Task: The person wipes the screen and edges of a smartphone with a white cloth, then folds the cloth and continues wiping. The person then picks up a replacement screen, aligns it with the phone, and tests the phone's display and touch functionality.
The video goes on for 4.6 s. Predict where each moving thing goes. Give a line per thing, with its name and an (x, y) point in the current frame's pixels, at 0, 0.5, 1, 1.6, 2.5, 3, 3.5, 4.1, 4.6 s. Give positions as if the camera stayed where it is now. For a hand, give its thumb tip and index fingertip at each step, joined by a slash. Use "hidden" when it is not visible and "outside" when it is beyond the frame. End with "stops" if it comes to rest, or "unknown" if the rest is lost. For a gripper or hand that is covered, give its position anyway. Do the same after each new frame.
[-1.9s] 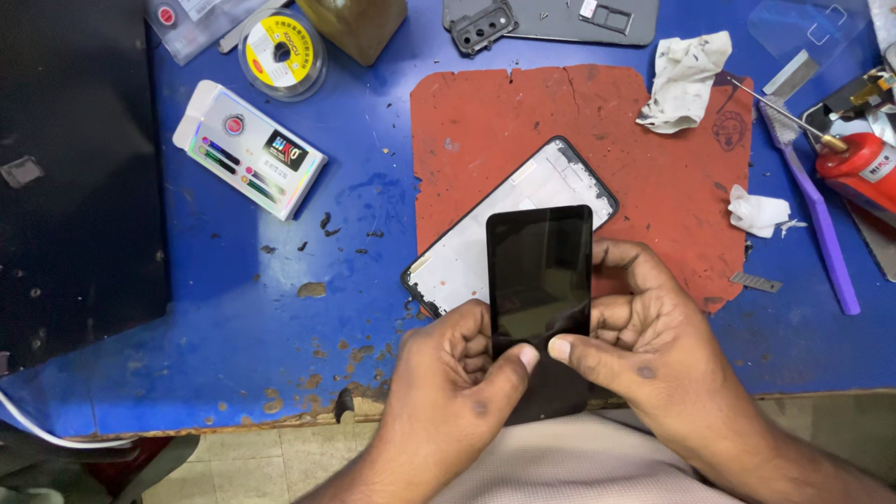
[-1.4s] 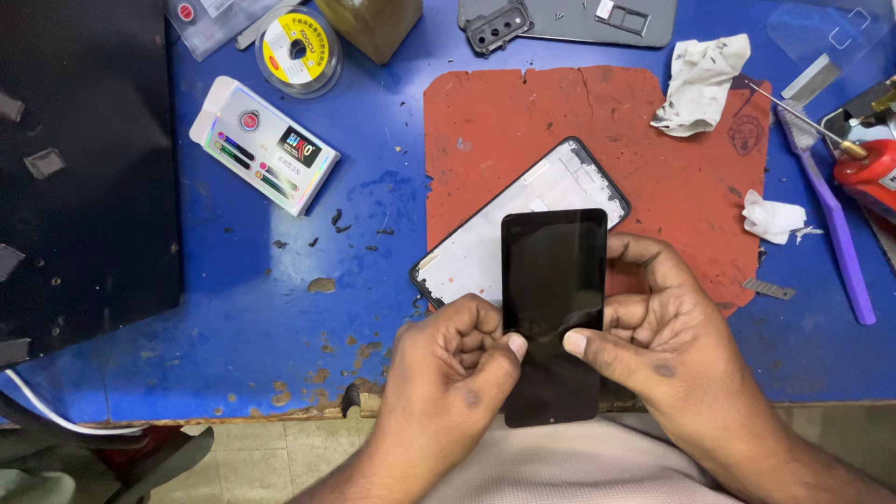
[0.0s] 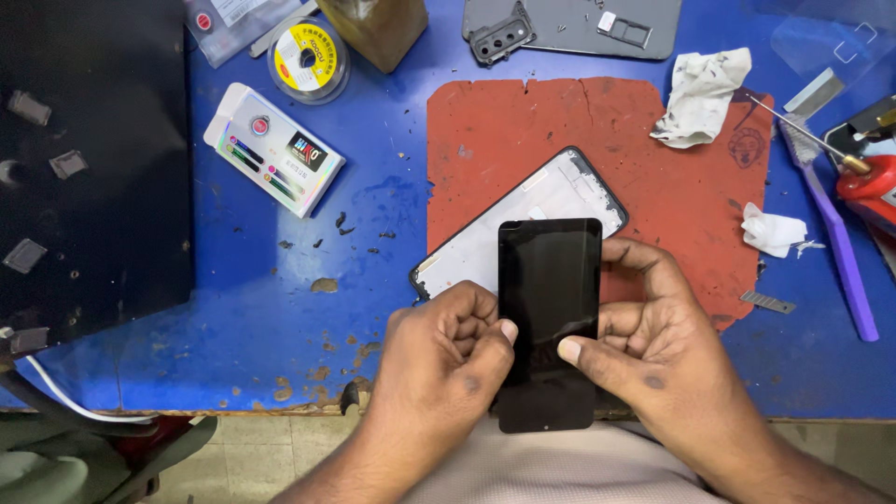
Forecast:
left hand: (507, 330)/(499, 342) (506, 313)/(501, 321) (502, 299)/(500, 306) (501, 274)/(499, 282) (499, 240)/(501, 250) (495, 222)/(498, 240) (502, 238)/(498, 250) (495, 266)/(485, 287) (496, 280)/(488, 300)

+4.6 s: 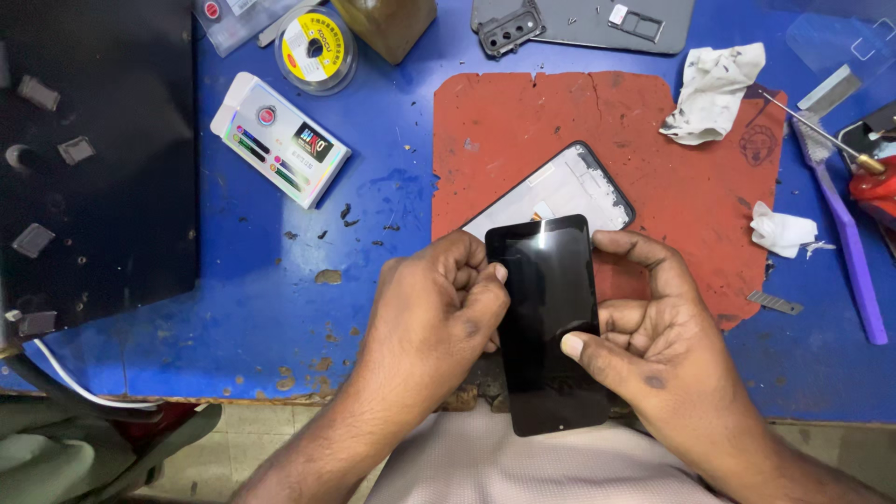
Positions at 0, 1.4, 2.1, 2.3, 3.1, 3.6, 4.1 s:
left hand: (499, 275)/(491, 294) (526, 361)/(503, 378) (526, 364)/(529, 362) (529, 366)/(535, 360) (529, 366)/(537, 358) (532, 364)/(532, 365) (530, 359)/(522, 365)
right hand: (578, 344)/(599, 247) (591, 327)/(602, 239) (598, 310)/(610, 228) (591, 325)/(603, 227) (577, 336)/(598, 212) (547, 349)/(571, 211) (574, 342)/(595, 214)

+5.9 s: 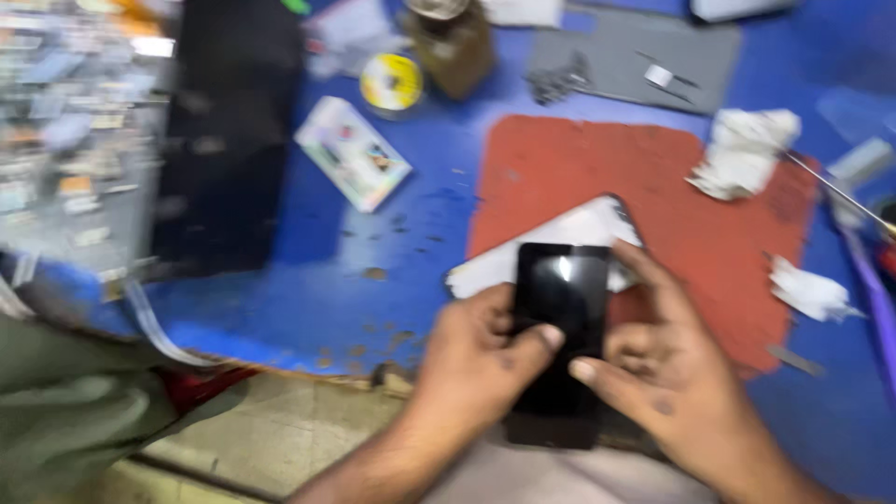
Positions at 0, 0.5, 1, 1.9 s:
black replacement phone screen: (559, 344) (570, 200) (580, 269) (583, 340)
phone body with exposed white interior: (535, 252) (535, 252) (535, 252) (566, 240)
left hand: (554, 334)/(558, 317) (549, 237)/(562, 217) (542, 295)/(545, 237) (522, 288)/(516, 262)

